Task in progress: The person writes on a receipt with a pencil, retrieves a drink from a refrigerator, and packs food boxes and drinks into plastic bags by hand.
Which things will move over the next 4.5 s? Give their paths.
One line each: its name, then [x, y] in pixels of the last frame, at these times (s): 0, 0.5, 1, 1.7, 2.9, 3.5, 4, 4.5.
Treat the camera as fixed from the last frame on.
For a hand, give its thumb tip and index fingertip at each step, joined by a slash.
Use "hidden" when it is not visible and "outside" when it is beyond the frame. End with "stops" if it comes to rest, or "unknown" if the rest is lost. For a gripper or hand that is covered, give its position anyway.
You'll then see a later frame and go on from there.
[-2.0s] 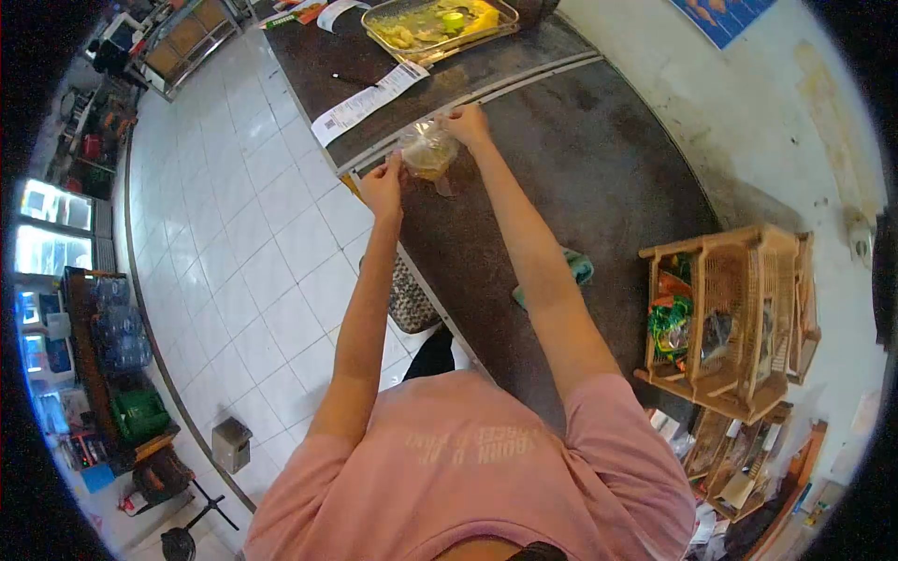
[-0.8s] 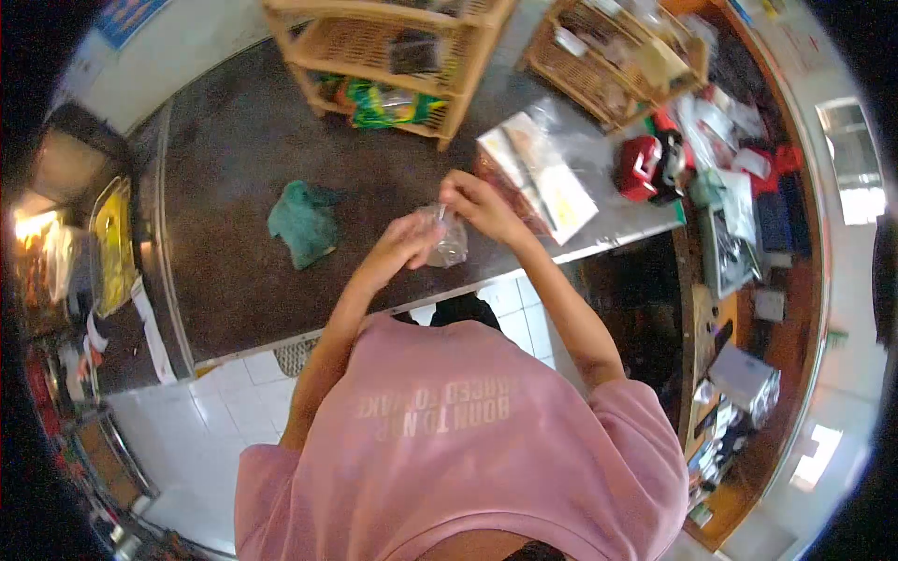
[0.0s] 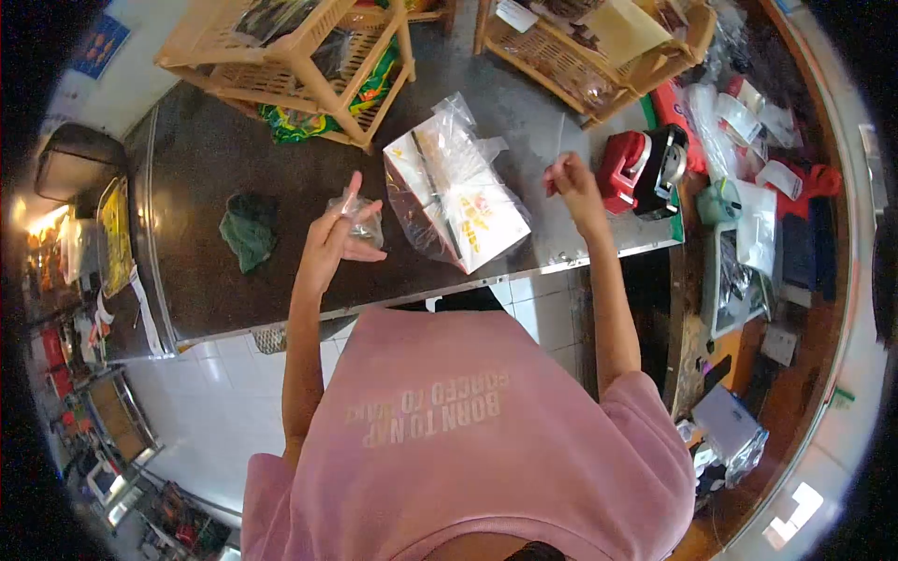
drink cup in clear plastic bag: [356, 224] [360, 183] [374, 167] [383, 183] [378, 202] [378, 201] [391, 206] [412, 217]
thin white cable tie: [558, 140] [516, 119] [479, 88] [422, 102] hidden hidden hidden hidden
left hand: [346, 209]/[354, 181] [422, 157]/[406, 132] [430, 169]/[431, 160] [407, 189]/[432, 178] [404, 205]/[422, 204] [408, 206]/[425, 204] [398, 216]/[405, 219] [379, 214]/[375, 201]
right hand: [549, 173]/[547, 173] [469, 151]/[491, 149] [452, 146]/[469, 128] [423, 147]/[427, 144] [484, 208]/[494, 214] [456, 209]/[469, 210] [432, 212]/[443, 205] [434, 194]/[443, 184]

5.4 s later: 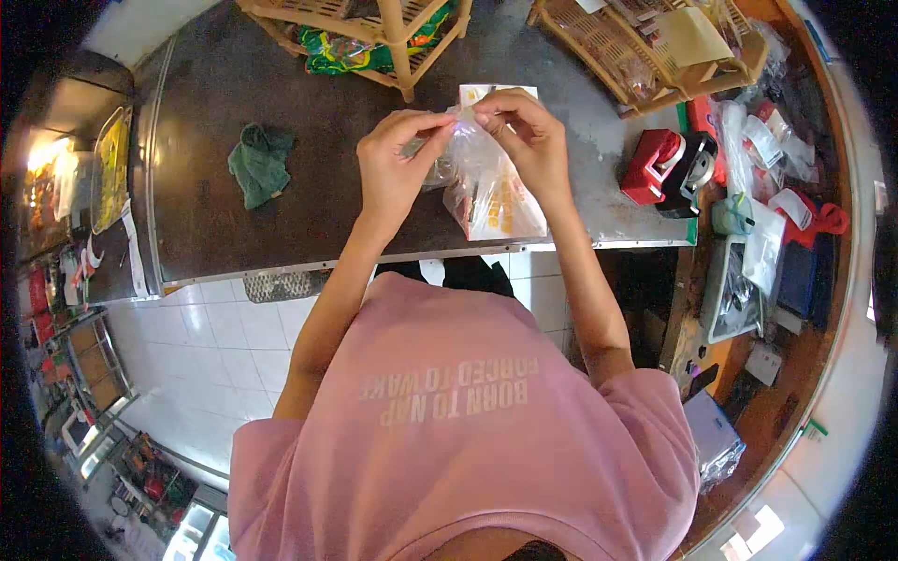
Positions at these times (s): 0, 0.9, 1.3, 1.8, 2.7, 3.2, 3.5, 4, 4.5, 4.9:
drink cup in clear plastic bag: [441, 158] [443, 160] [405, 154] [407, 156] [410, 151] [425, 142] stops
long printed receipt: [133, 252] [133, 252] [133, 252] [133, 252] [133, 252] [133, 252] [144, 254] [116, 208] [277, 94] [703, 213]
flat pack of clear plastic bags: [764, 246] [764, 246] [764, 246] [764, 246] [764, 246] [764, 246] [764, 246] [764, 246] [764, 246] [777, 226]
left hand: [450, 131]/[448, 119] [458, 130]/[459, 117] [470, 117]/[470, 109] [468, 110]/[465, 97] [482, 112]/[473, 104] [123, 217]/[120, 213] [137, 218]/[126, 222] [101, 190]/[98, 193] [273, 104]/[235, 89] [720, 176]/[698, 153]
right hand: [481, 120]/[479, 106] [479, 124]/[477, 117] [486, 99]/[483, 96] [481, 108]/[480, 98] [504, 95]/[517, 77] [584, 109]/[591, 88] [607, 166]/[615, 152] [628, 247]/[632, 241] [748, 305]/[748, 305] [767, 213]/[762, 208]

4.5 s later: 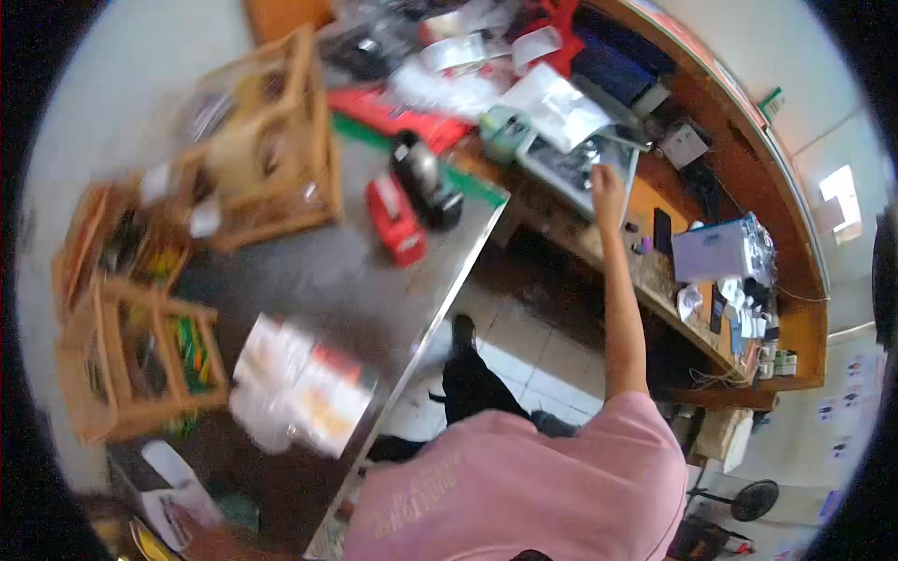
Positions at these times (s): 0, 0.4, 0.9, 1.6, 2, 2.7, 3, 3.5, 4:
long printed receipt: [175, 494] [395, 254] [454, 184] [444, 214] [458, 206] [461, 208] [457, 216] [465, 246] [467, 263]
flat pack of clear plastic bags: [556, 107] [539, 79] [538, 92] stops
left hand: [180, 498]/[162, 502] [360, 217]/[328, 234] [459, 158]/[433, 163] [454, 193]/[433, 200] [468, 183]/[453, 191] [470, 183]/[447, 191] [468, 191]/[447, 200] [458, 215]/[441, 220] [455, 227]/[460, 231]
right hand: [592, 170]/[593, 168] [513, 92]/[510, 92] [610, 114]/[603, 112] [599, 85]/[592, 81] [612, 111]/[605, 106] [585, 113]/[575, 109] [603, 113]/[596, 97] [624, 96]/[623, 96] [435, 174]/[443, 198]

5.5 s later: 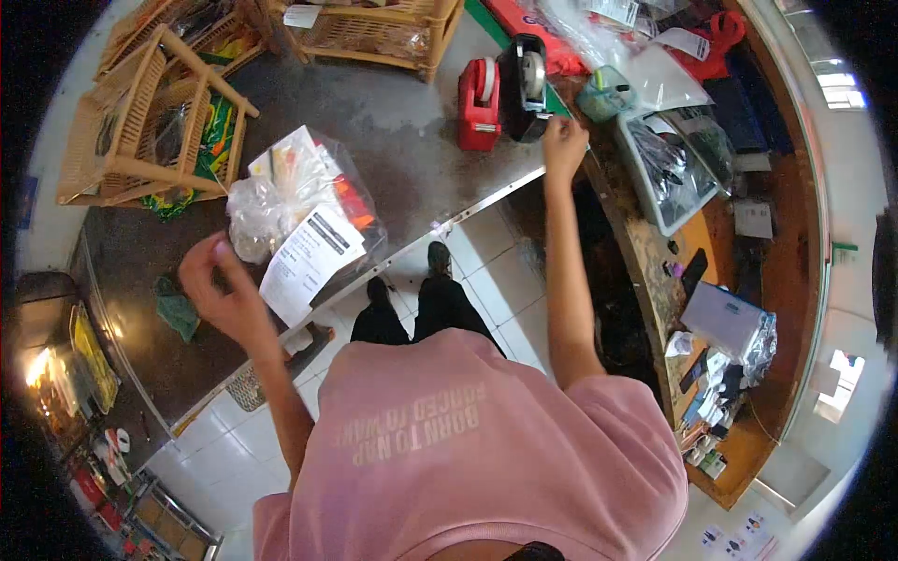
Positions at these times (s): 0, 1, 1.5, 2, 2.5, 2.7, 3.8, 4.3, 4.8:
long printed receipt: [310, 262] [310, 262] [330, 249] [347, 243] stops
flat pack of clear plastic bags: [666, 79] [666, 79] [666, 79] [666, 79] [666, 81] [663, 81] [646, 22] [600, 23] [595, 24]
empty clear plastic bag: hidden hidden hidden hidden hidden hidden [745, 59] [773, 140] [767, 112]
left hand: [228, 243]/[214, 238] [489, 193]/[487, 189] [279, 257]/[270, 252] [309, 249]/[316, 234] [419, 164]/[410, 168] [505, 97]/[499, 95] [691, 46]/[692, 40] [655, 48]/[654, 28] [775, 99]/[771, 100]
right hand: [549, 118]/[559, 121] [474, 264]/[477, 286] [360, 257]/[372, 263] [578, 70]/[574, 73] [634, 95]/[637, 89] [650, 79]/[651, 80] [763, 68]/[763, 73] [841, 201]/[840, 201] unknown

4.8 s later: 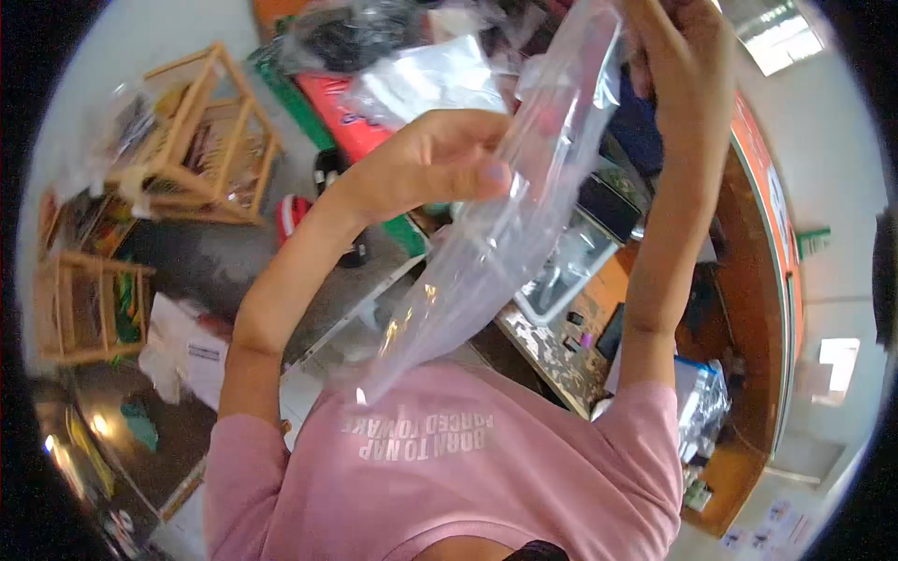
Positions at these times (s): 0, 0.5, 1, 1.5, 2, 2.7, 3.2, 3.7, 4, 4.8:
empty clear plastic bag: [512, 210] [218, 399] [194, 541] [202, 541] [157, 517] [143, 531] [131, 498] [107, 447] stops
orange and white fried chicken box: hidden hidden hidden hidden hidden [124, 540] [124, 540] hidden [127, 534] [118, 522]
left hand: [512, 178]/[544, 163] [177, 487]/[178, 466] outside outside [164, 559]/outside outside unknown
right hand: outside [240, 476]/[212, 442] outside outside [130, 520]/[130, 520] outside/[148, 551] [106, 511]/[100, 499] unknown

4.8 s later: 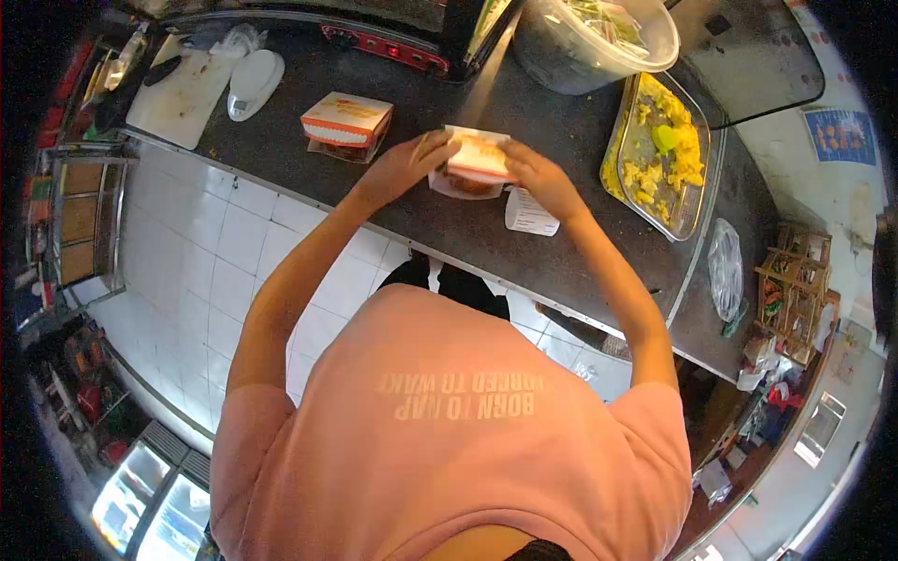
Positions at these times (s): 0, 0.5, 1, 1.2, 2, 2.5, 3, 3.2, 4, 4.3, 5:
orange and white fried chicken box: [474, 160] [477, 157] [481, 146] [480, 143] [480, 143] [480, 143] [480, 143] [486, 145] [475, 162] [482, 162] [467, 155]
curled printed receipt: [530, 212] [530, 212] [530, 212] [530, 212] [562, 226] [554, 214] stops
black pencil: [655, 292] [655, 292] [655, 292] [655, 292] [611, 267] [570, 268] [593, 244] stops
left hand: [428, 157]/[450, 138] [445, 178]/[435, 150] [447, 181]/[428, 148] [459, 213]/[457, 232] [566, 222]/[575, 204] [542, 247]/[576, 199] [473, 169]/[450, 120] [447, 124]/[466, 95] [449, 191]/[450, 171] [452, 187]/[450, 162] [302, 102]/[300, 84]
right hand: [515, 172]/[509, 151] [503, 200]/[481, 165] [532, 190]/[540, 154] [680, 269]/[688, 278] [616, 253]/[605, 253] [563, 238]/[566, 237] [531, 190]/[557, 168] [533, 140]/[544, 120] [460, 195]/[467, 156] [456, 194]/[468, 153] [373, 85]/[371, 51]

